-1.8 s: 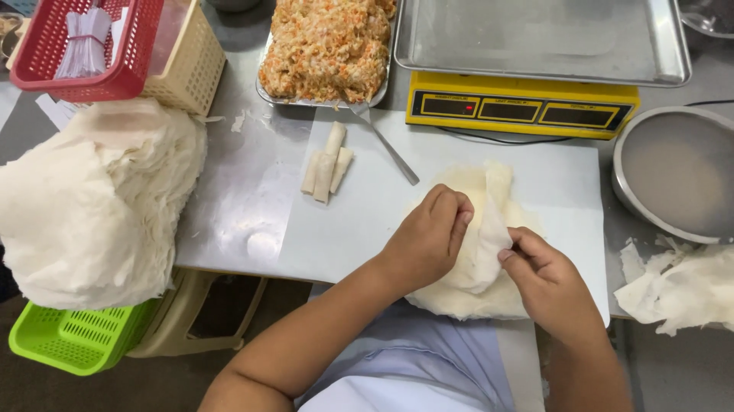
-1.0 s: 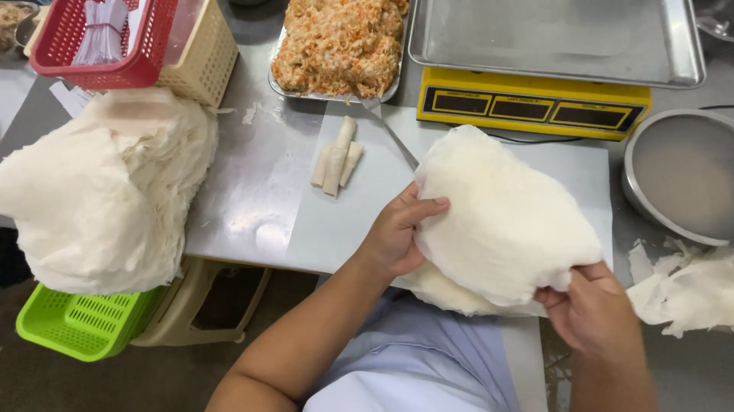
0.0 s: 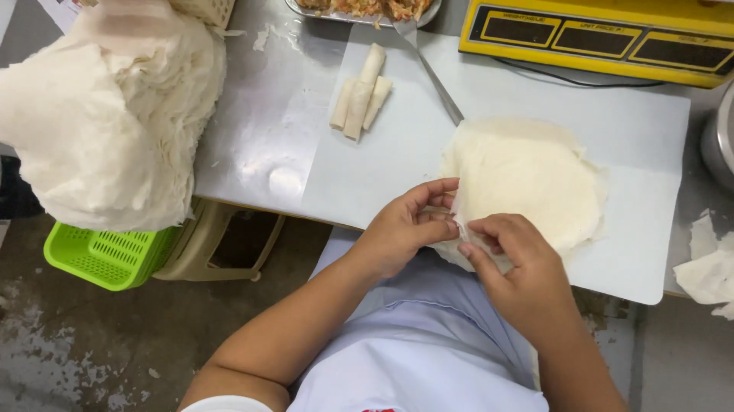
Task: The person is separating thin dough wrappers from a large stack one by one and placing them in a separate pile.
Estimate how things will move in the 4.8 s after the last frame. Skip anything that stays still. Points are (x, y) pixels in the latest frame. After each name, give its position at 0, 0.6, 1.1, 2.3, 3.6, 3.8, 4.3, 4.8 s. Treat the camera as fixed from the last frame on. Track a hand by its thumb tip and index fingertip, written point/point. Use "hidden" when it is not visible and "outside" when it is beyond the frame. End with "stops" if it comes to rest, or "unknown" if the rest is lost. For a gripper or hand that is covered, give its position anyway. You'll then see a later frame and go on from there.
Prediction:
thin bunch of dough wrappers: (522, 189) (528, 183) (523, 188) (509, 208) (496, 234) (496, 222) (503, 234) (489, 214)
left hand: (453, 227)/(459, 187) (450, 234)/(457, 191) (466, 219)/(468, 201) (483, 204)/(454, 158) (457, 195)/(466, 174) (481, 181)/(473, 159) (440, 178)/(459, 163) (497, 200)/(479, 191)
right hand: (470, 245)/(472, 228) (507, 221)/(502, 217) (495, 223)/(506, 195) (516, 201)/(512, 192) (546, 187)/(546, 176) (547, 176)/(539, 172) (650, 182)/(644, 179) (509, 195)/(534, 189)

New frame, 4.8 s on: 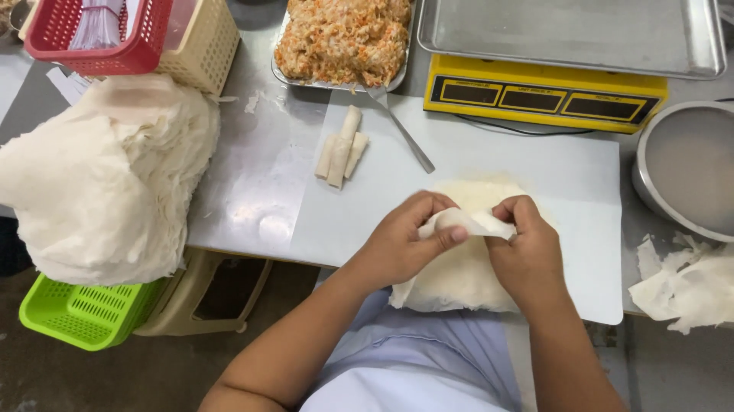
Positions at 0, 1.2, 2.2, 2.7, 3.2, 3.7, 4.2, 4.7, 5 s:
thin bunch of dough wrappers: (461, 246) (339, 183) (392, 190) (509, 220) (506, 225) (512, 212) (480, 221) (474, 229) (475, 227)
single dough wrapper with small holes: hidden (539, 228) (501, 230) (480, 295) (480, 295) (480, 295) hidden hidden hidden
left hand: (463, 233)/(449, 226) (267, 159)/(307, 134) (346, 145)/(388, 136) (438, 225)/(450, 194) (420, 251)/(448, 200) (473, 244)/(490, 209) (475, 267)/(485, 248) (469, 259)/(459, 200) (449, 252)/(455, 204)
right hand: (478, 228)/(499, 222) (614, 202)/(594, 186) (481, 275)/(475, 260) (558, 219)/(581, 186) (565, 218)/(577, 181) (544, 237)/(563, 208) (486, 272)/(494, 246) (517, 224)/(514, 221) (527, 218)/(537, 206)

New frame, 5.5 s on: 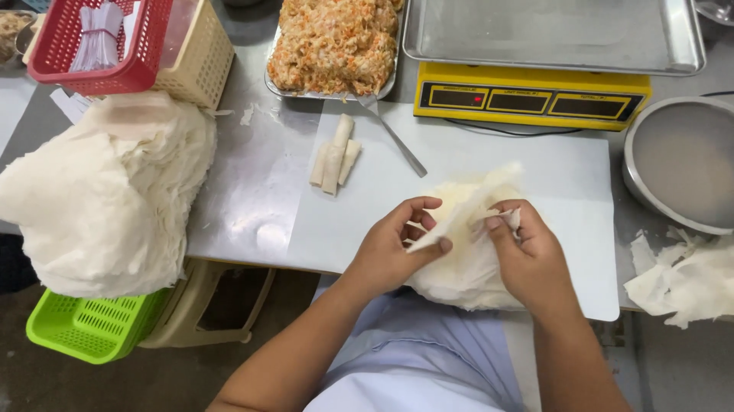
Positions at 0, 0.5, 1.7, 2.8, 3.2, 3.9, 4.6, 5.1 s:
thin bunch of dough wrappers: (468, 227) (466, 243) (464, 239) (462, 243) (458, 236) (441, 247) (419, 236) (344, 209)
left hand: (439, 247)/(437, 208) (437, 234)/(441, 219) (429, 257)/(431, 220) (422, 240)/(442, 216) (400, 251)/(432, 212) (395, 211)/(403, 222) (356, 190)/(353, 191) (279, 168)/(280, 173)
right hand: (494, 216)/(492, 211) (500, 240)/(508, 216) (481, 218)/(486, 206) (494, 216)/(510, 208) (534, 189)/(531, 203) (554, 218)/(535, 209) (533, 216)/(526, 221) (659, 215)/(626, 213)

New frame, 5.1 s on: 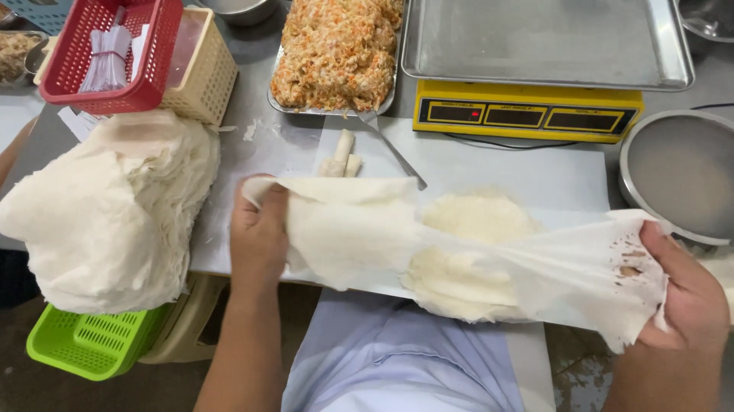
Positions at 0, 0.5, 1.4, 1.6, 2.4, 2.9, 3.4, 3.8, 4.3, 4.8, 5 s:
thin bunch of dough wrappers: (344, 227) (256, 252) (412, 235) (444, 247) (482, 241) (470, 242) (473, 239) (473, 241) (478, 240) (481, 236) (483, 236)
single torn dough wrapper: (579, 272) (573, 255) (477, 263) (529, 255) stops
left hand: (281, 187)/(281, 191) (243, 192)/(247, 195) (410, 177)/(418, 180) (442, 193)/(456, 195) (495, 201)/(506, 203) (412, 223)/(430, 213) (425, 236)/(434, 216) (449, 253)/(437, 235) (451, 253)/(449, 230) (458, 241)/(457, 236) (456, 239)/(459, 223)
right hand: (653, 230)/(621, 228) (598, 212)/(591, 180) (496, 248)/(495, 239) (465, 250)/(473, 228) (592, 276)/(632, 228) (534, 217)/(547, 193) (467, 246)/(463, 228) (475, 247)/(469, 232) (488, 246)/(484, 226) (478, 253)/(491, 232) (488, 249)/(490, 232)

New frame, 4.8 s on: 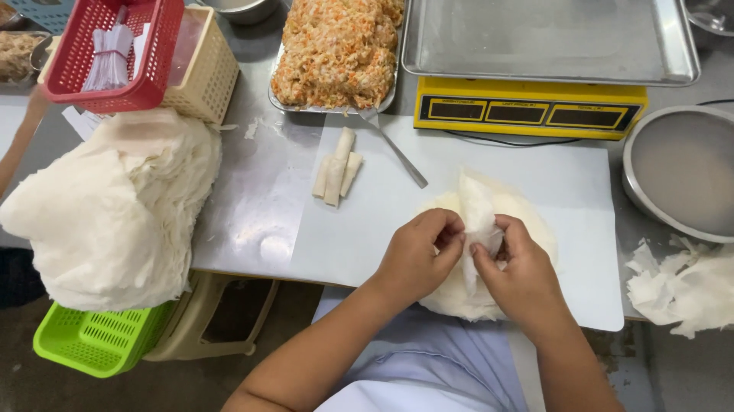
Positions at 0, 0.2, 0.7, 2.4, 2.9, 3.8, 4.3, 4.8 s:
thin bunch of dough wrappers: (482, 231) (483, 231) (477, 232) (374, 222) (361, 238) (461, 248) (469, 247) (470, 246)
single round dough wrapper: hidden hidden hidden (657, 278) (478, 251) hidden hidden hidden
left hand: (458, 236)/(457, 231) (455, 234)/(459, 218) (451, 238)/(463, 221) (331, 181)/(341, 176) (332, 190)/(345, 181) (410, 238)/(412, 212) (438, 264)/(440, 220) (441, 247)/(435, 218)
right hand: (478, 248)/(491, 227) (488, 244)/(490, 227) (489, 243)/(491, 218) (680, 270)/(690, 269) (532, 240)/(534, 217) (494, 242)/(482, 234) (467, 245)/(464, 250) (468, 249)/(468, 248)

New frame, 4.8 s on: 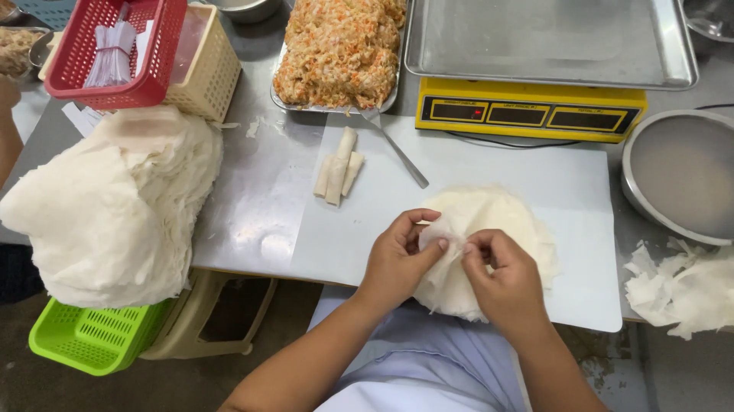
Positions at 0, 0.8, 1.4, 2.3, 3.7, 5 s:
thin bunch of dough wrappers: (470, 246) (476, 264) (474, 263) (488, 257) (480, 256) (309, 227)
left hand: (441, 247)/(435, 218) (455, 236)/(452, 230) (452, 255)/(444, 213) (492, 265)/(483, 223) (456, 254)/(450, 229) (296, 183)/(301, 192)
right hand: (469, 248)/(469, 247) (507, 232)/(500, 235) (492, 260)/(503, 221) (524, 248)/(533, 220) (524, 231)/(519, 224) (715, 189)/(711, 183)

